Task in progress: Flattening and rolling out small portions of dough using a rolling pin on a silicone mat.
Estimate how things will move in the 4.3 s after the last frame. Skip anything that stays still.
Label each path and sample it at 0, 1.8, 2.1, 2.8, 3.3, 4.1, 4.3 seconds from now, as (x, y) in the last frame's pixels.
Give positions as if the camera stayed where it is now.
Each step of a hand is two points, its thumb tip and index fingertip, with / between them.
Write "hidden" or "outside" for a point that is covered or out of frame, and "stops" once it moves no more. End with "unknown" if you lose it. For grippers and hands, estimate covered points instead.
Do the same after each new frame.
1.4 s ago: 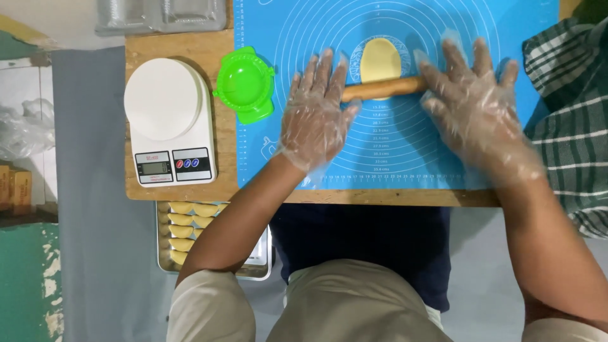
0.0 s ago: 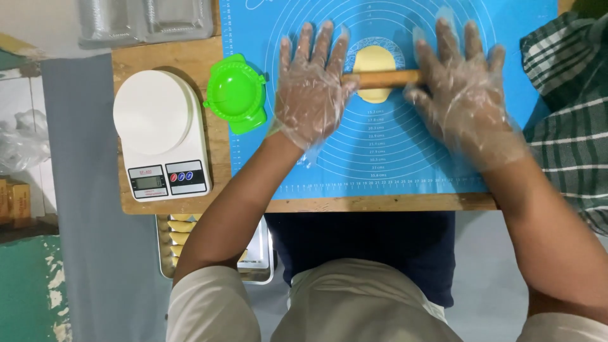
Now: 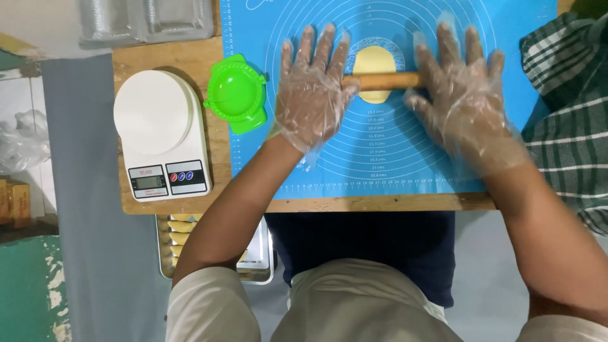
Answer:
wooden rolling pin: (388, 81) (387, 44) (388, 46) (394, 68) (389, 44) (391, 48) (389, 36)
left hand: (358, 82)/(345, 34) outside/(338, 8) (358, 6)/outside (370, 54)/(361, 9) (360, 8)/outside (355, 34)/outside (351, 11)/outside

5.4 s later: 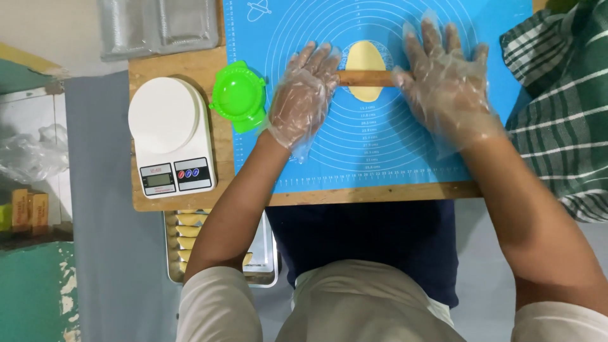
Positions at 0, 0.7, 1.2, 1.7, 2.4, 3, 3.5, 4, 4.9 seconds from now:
wooden rolling pin: (383, 79) (388, 105) (391, 103) (498, 44) (504, 45) (505, 48) (489, 45) (381, 53) (376, 57)
flat piece of yellow dough: (365, 69) (365, 69) (365, 69) (368, 79) (421, 46) (368, 63) (361, 66) stops
left hand: (335, 78)/(338, 53) (316, 116)/(327, 93) (320, 23)/(322, 22) (368, 49)/(362, 48) (419, 17)/(410, 30) (343, 48)/(341, 59) (330, 60)/(325, 59) (319, 38)/(315, 3) (334, 59)/(341, 36)
right hand: (399, 69)/(411, 26) (399, 129)/(398, 87) (439, 113)/(431, 98) (499, 105)/(511, 78) (507, 105)/(521, 82) (507, 103)/(525, 81) (494, 104)/(508, 80) (425, 61)/(418, 48) (389, 58)/(398, 9)

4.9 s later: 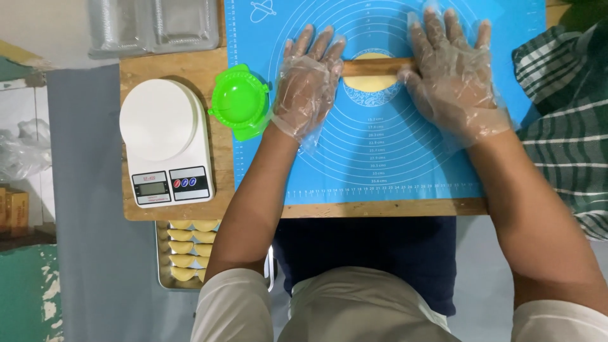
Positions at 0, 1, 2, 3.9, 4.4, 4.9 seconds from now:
wooden rolling pin: (386, 66) (393, 88) (388, 72) (392, 90) (390, 70) (397, 74)
left hand: (341, 66)/(349, 41) (336, 96)/(342, 75) (345, 52)/(340, 22) (338, 109)/(340, 86) (350, 81)/(352, 59) (347, 70)/(359, 48)
right hand: (402, 68)/(412, 18) (396, 125)/(412, 65) (420, 62)/(431, 26) (426, 100)/(428, 56) (422, 54)/(429, 48) (413, 82)/(439, 32)

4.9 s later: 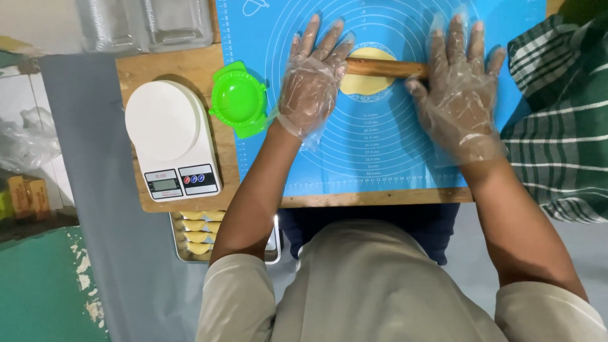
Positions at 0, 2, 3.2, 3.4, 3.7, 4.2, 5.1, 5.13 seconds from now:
wooden rolling pin: (393, 69) (386, 72) (388, 71) (391, 73) (393, 85) (397, 99) (394, 94) (394, 93)
left hand: (344, 64)/(356, 39) (341, 44)/(336, 19) (343, 71)/(347, 44) (353, 70)/(359, 31) (349, 73)/(360, 45) (325, 91)/(318, 41) (337, 80)/(343, 64) (336, 80)/(343, 63)
right hand: (409, 79)/(436, 27) (409, 50)/(416, 14) (417, 65)/(434, 23) (413, 75)/(440, 31) (400, 105)/(436, 56) (387, 130)/(423, 83) (425, 116)/(416, 90) (424, 115)/(415, 88)

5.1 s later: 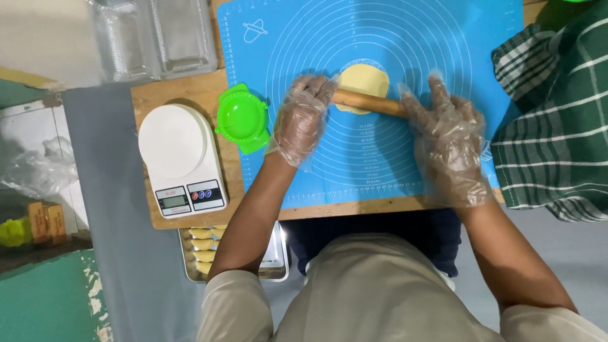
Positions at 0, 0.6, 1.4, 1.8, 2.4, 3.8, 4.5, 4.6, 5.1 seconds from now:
wooden rolling pin: (388, 107) (385, 72) (381, 84) (379, 66) (372, 92) (372, 69) (378, 95) (379, 100) (381, 109)
left hand: (332, 98)/(337, 83) (344, 53)/(337, 22) (343, 92)/(334, 57) (346, 70)/(332, 32) (336, 106)/(323, 85) (337, 29)/(322, 22) (340, 78)/(345, 46) (339, 80)/(347, 51) (332, 91)/(348, 72)
right hand: (418, 126)/(406, 101) (407, 49)/(426, 7) (402, 69)/(419, 19) (402, 28)/outside (395, 69)/(405, 30) (388, 43)/(401, 3) (379, 114)/(405, 66) (375, 124)/(405, 76) (368, 140)/(397, 98)

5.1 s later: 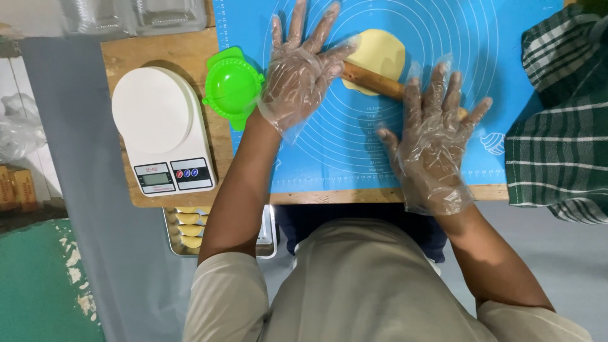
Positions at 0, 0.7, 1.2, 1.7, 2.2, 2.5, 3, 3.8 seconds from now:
wooden rolling pin: (394, 89) (397, 90) (394, 85) (397, 53) (399, 66) (403, 77) (400, 87) (404, 101)
left hand: (342, 63)/(361, 42) (346, 90)/(350, 63) (329, 73)/(342, 53) (358, 61)/(355, 33) (355, 71)/(365, 39) (355, 79)/(366, 54) (347, 77)/(355, 51) (324, 86)/(349, 70)
right hand: (375, 123)/(414, 78) (384, 122)/(413, 78) (413, 95)/(414, 64) (429, 29)/(439, 14) (421, 60)/(444, 9) (414, 88)/(448, 34) (404, 109)/(444, 62) (408, 121)/(432, 82)

